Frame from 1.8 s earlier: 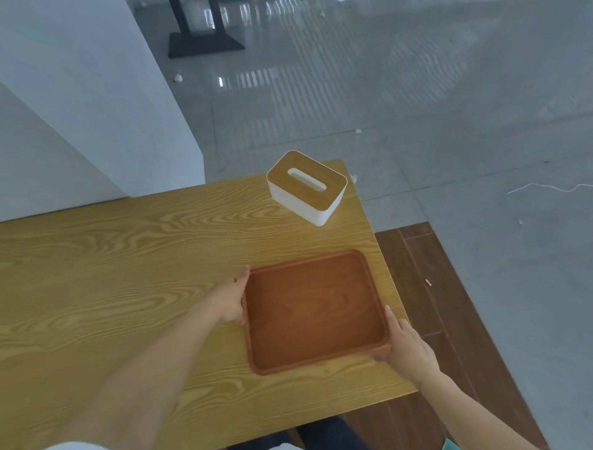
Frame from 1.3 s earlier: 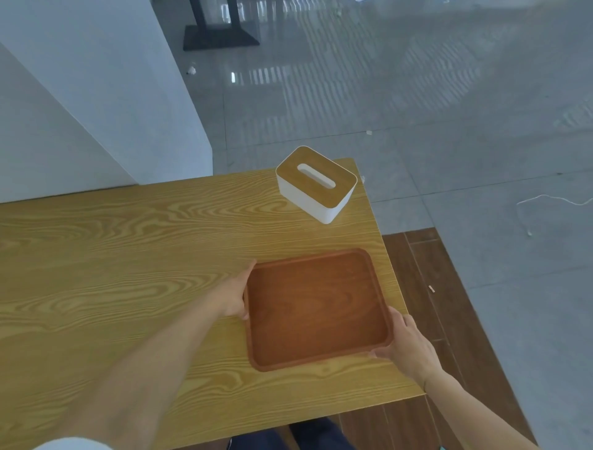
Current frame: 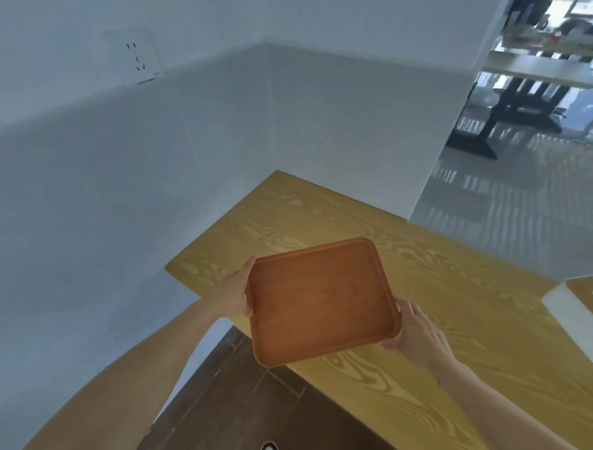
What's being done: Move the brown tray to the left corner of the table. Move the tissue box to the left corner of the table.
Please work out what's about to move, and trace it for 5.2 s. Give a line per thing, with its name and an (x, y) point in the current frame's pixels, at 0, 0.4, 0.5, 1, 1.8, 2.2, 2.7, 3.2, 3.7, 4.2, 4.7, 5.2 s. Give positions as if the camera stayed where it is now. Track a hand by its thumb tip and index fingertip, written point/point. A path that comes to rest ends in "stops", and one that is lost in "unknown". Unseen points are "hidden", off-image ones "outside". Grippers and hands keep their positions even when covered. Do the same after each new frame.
brown rectangular tray: (322, 301) (312, 292) (313, 286) (335, 269) (352, 256) (352, 254) (353, 250) (358, 242) (365, 227) stops
right hand: (374, 345)/(391, 295) (352, 339)/(377, 296) (352, 334)/(379, 294) (362, 312)/(394, 286) (364, 291)/(399, 282) (365, 293)/(402, 281) (368, 286)/(399, 281) (373, 278)/(405, 266) (379, 259)/(408, 247) (377, 258)/(408, 246) (394, 255)/(403, 260) (482, 363)/(498, 363)

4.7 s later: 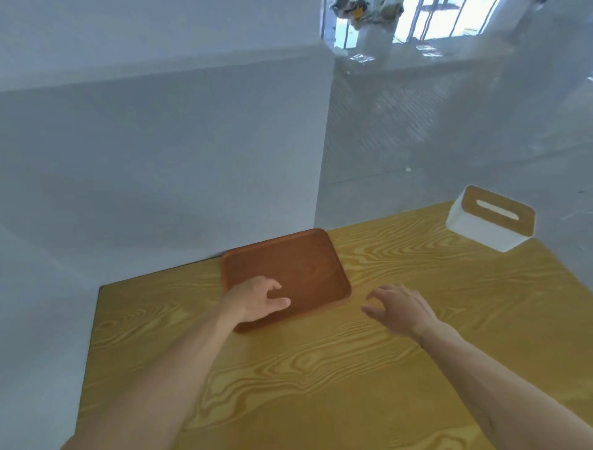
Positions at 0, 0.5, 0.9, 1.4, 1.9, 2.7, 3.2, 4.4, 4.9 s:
white tissue box with wooden lid: (492, 217) (492, 217) (492, 217) (492, 217) (492, 217) (492, 217) (483, 223) (513, 310) outside
left hand: (289, 300)/(278, 286) (470, 353)/(446, 325) outside/(592, 401) (586, 357)/(557, 331) (523, 293)/(499, 277) (478, 226)/(494, 183) (474, 230)/(493, 191) (540, 362)/(505, 281) outside
right hand: (362, 304)/(366, 297) (569, 390)/(558, 366) outside outside (587, 292)/(569, 277) (511, 235)/(516, 193) (515, 242)/(507, 197) (587, 328)/(539, 272) outside

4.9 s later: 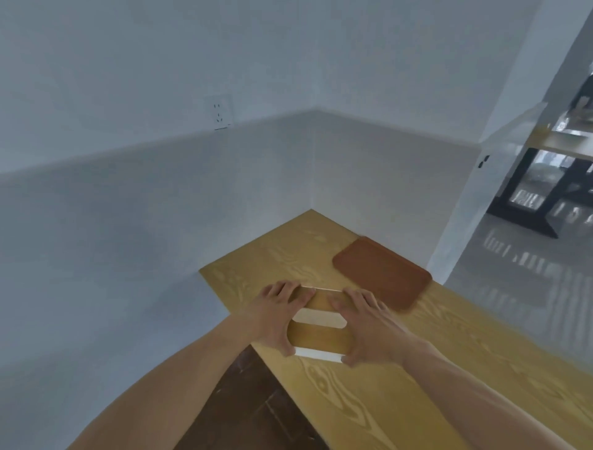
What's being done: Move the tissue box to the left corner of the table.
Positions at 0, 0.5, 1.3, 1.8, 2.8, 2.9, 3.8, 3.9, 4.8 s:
white tissue box with wooden lid: (320, 323) (226, 308) (252, 258) (276, 249) (289, 232) (289, 230) (299, 221) (302, 218) (313, 206)
left hand: (288, 349)/(307, 288) (201, 337)/(220, 279) (231, 272)/(250, 239) (256, 255)/(280, 230) (272, 242)/(290, 219) (273, 244)/(285, 220) (282, 240)/(292, 222) (286, 237)/(295, 219) (300, 223)/(308, 209)
right hand: (338, 359)/(326, 296) (244, 337)/(234, 283) (260, 276)/(262, 239) (278, 266)/(289, 233) (280, 246)/(297, 223) (277, 244)/(294, 228) (287, 242)/(299, 227) (290, 239)/(301, 223) (307, 224)/(314, 213)

